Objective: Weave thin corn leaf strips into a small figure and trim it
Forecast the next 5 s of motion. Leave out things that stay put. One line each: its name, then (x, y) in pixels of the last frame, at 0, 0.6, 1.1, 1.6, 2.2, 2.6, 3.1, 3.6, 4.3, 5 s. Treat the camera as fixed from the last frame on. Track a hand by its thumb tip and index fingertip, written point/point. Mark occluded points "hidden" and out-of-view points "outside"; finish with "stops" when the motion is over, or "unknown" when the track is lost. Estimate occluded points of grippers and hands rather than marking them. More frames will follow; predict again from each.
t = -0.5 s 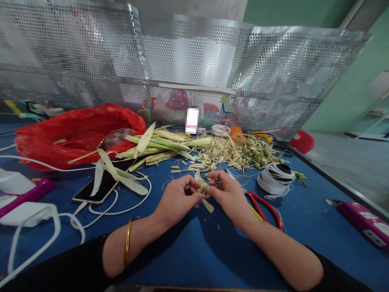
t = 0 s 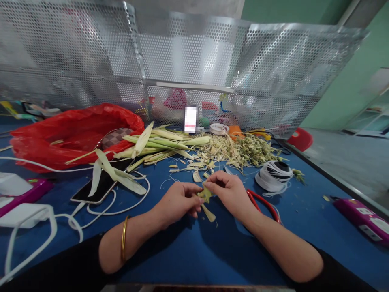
woven corn leaf figure: (205, 195) (209, 203) (201, 192) (194, 182) (193, 181) (194, 182) (192, 181) (193, 184) (197, 182) (203, 201)
left hand: (207, 202)/(205, 198) (217, 210)/(209, 217) (211, 197)/(208, 205) (205, 185)/(201, 193) (204, 186)/(202, 189) (205, 187)/(204, 191) (200, 182)/(198, 185) (200, 185)/(198, 183) (203, 182)/(201, 184) (213, 197)/(204, 211)
right hand: (206, 183)/(207, 188) (204, 181)/(206, 187) (204, 176)/(208, 185) (210, 180)/(206, 175) (197, 200)/(193, 201) (202, 195)/(195, 196) (196, 209)/(192, 218) (189, 222)/(189, 229) (202, 190)/(205, 202) (202, 187)/(204, 192)

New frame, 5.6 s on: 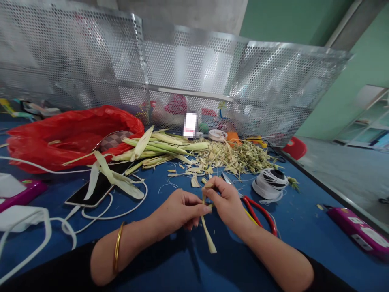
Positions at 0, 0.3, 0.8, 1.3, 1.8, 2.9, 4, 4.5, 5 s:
woven corn leaf figure: (205, 208) (206, 210) (200, 201) (203, 204) (194, 186) (193, 185) (192, 183) (201, 210) (196, 192)
left hand: (213, 209)/(201, 222) (214, 214)/(204, 225) (206, 190)/(205, 206) (208, 204)/(206, 216) (199, 187)/(203, 193) (197, 188)/(195, 184) (198, 181)/(196, 190) (208, 204)/(199, 219) (203, 188)/(197, 202)
right hand: (204, 190)/(207, 196) (204, 188)/(207, 196) (201, 186)/(203, 196) (205, 183)/(206, 193) (217, 186)/(209, 178) (201, 198)/(199, 190) (199, 199)/(203, 210) (203, 191)/(203, 199) (212, 182)/(211, 183)

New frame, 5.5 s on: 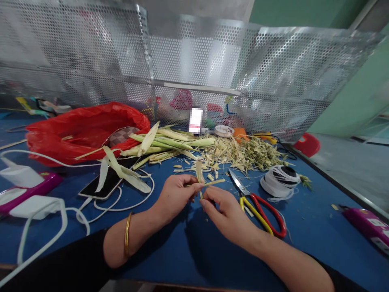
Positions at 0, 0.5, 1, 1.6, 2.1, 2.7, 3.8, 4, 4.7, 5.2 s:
woven corn leaf figure: (201, 186) (198, 177) (199, 178) (213, 181) (200, 177) (200, 193) (199, 192) (200, 193) (208, 193) (206, 183)
left hand: (207, 184)/(203, 191) (199, 168)/(199, 178) (202, 173)/(201, 176) (202, 174)/(208, 181) (195, 172)/(193, 173) (208, 180)/(204, 192) (208, 186)/(208, 194) (207, 188)/(202, 185) (213, 197)/(208, 189) (207, 183)/(205, 186)
right hand: (203, 199)/(212, 211) (212, 186)/(213, 193) (217, 177)/(216, 182) (218, 174)/(220, 182) (210, 180)/(209, 183) (211, 185)/(208, 187) (212, 186)/(208, 193) (212, 187)/(208, 192) (211, 187)/(214, 191) (212, 183)/(216, 192)

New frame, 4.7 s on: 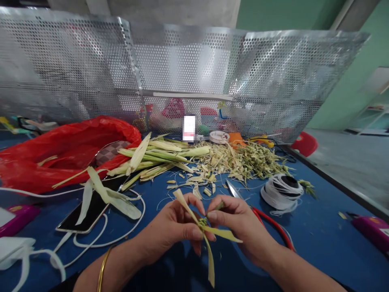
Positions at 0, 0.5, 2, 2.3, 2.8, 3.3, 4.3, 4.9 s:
woven corn leaf figure: (202, 224) (201, 209) (200, 211) (201, 215) (201, 214) (200, 209) (202, 213) (199, 220)
left hand: (208, 233)/(203, 218) (201, 210)/(200, 211) (203, 211)/(206, 203) (205, 213)/(208, 201) (205, 212)/(208, 200) (202, 209)/(206, 198) (205, 211)/(205, 215) (207, 223)/(204, 221)
right hand: (206, 216)/(210, 219) (207, 209)/(213, 217) (202, 215)/(197, 215) (200, 218)/(196, 224) (200, 219)/(197, 226) (203, 214)/(200, 213) (205, 210)/(202, 218) (206, 207)/(211, 219)

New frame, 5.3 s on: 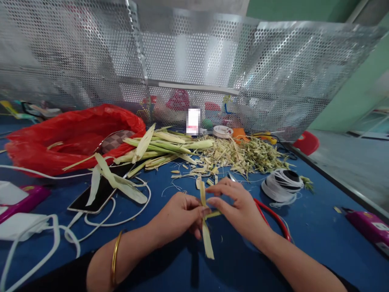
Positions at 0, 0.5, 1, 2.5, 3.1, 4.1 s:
woven corn leaf figure: (204, 213) (205, 205) (204, 199) (200, 193) (204, 203) (202, 194)
left hand: (217, 208)/(208, 226) (208, 203)/(211, 212) (211, 198)/(214, 198) (204, 195)/(204, 190) (211, 212)/(217, 205) (206, 194)/(206, 191)
right hand: (210, 196)/(209, 194) (214, 202)/(211, 209) (211, 212)/(201, 210) (213, 198)/(208, 187) (211, 197)/(212, 204) (209, 198)/(209, 198)

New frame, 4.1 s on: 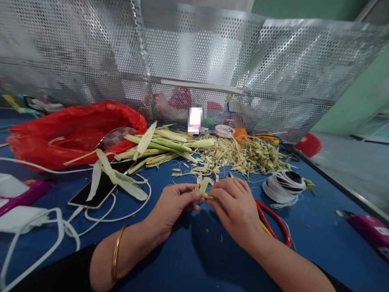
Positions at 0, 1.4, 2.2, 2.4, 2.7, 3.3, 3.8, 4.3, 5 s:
woven corn leaf figure: (202, 192) (203, 195) (204, 199) (205, 199) (205, 201) (204, 201) (204, 201) (204, 201) (208, 210)
left hand: (207, 193)/(206, 190) (207, 192)/(203, 189) (207, 201)/(207, 198) (206, 201)/(208, 200) (204, 204)/(207, 197) (206, 204)/(205, 196) (203, 204)/(206, 192) (204, 204)/(206, 193) (201, 213)/(206, 198)
right hand: (210, 197)/(209, 197) (212, 199)/(208, 200) (209, 198)/(216, 212) (210, 199)/(219, 212) (211, 201)/(220, 214) (208, 201)/(216, 212) (209, 199)/(211, 208) (208, 198)/(209, 206) (208, 199)/(212, 209)

